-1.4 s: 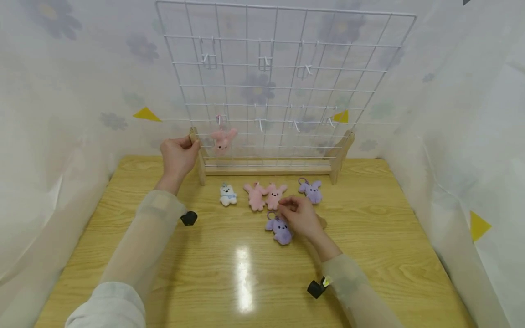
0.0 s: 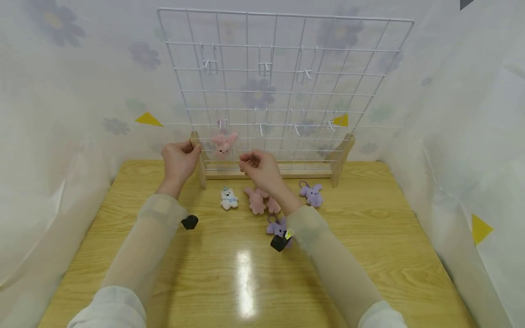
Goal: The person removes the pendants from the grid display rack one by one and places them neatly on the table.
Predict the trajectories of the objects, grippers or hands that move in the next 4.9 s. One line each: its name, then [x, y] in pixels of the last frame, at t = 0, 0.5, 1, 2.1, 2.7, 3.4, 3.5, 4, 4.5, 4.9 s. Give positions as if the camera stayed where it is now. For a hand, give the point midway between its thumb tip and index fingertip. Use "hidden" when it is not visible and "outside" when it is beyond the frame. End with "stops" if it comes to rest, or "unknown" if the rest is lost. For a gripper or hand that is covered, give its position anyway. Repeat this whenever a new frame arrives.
pink plush bunny keychain: [224, 145] [224, 145] [224, 145] [221, 149] [220, 153] [226, 166] [228, 169] [237, 185] [248, 200] [255, 205]
right hand: [241, 162] [232, 150] [226, 134] [224, 124] [223, 127] [228, 142] [229, 146] [240, 162] [251, 180] [260, 187]

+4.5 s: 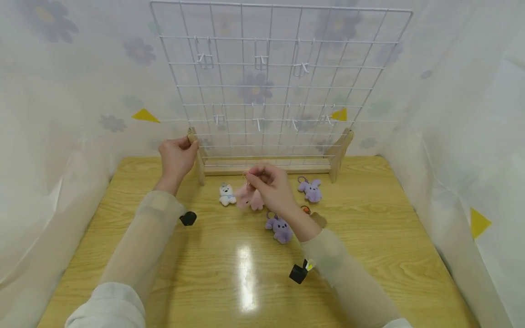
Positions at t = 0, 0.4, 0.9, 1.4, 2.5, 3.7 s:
pink plush bunny keychain: [245, 197] [253, 202] [257, 213] [259, 224] [254, 238] [251, 232]
right hand: [249, 177] [258, 184] [263, 198] [265, 209] [260, 221] [253, 209]

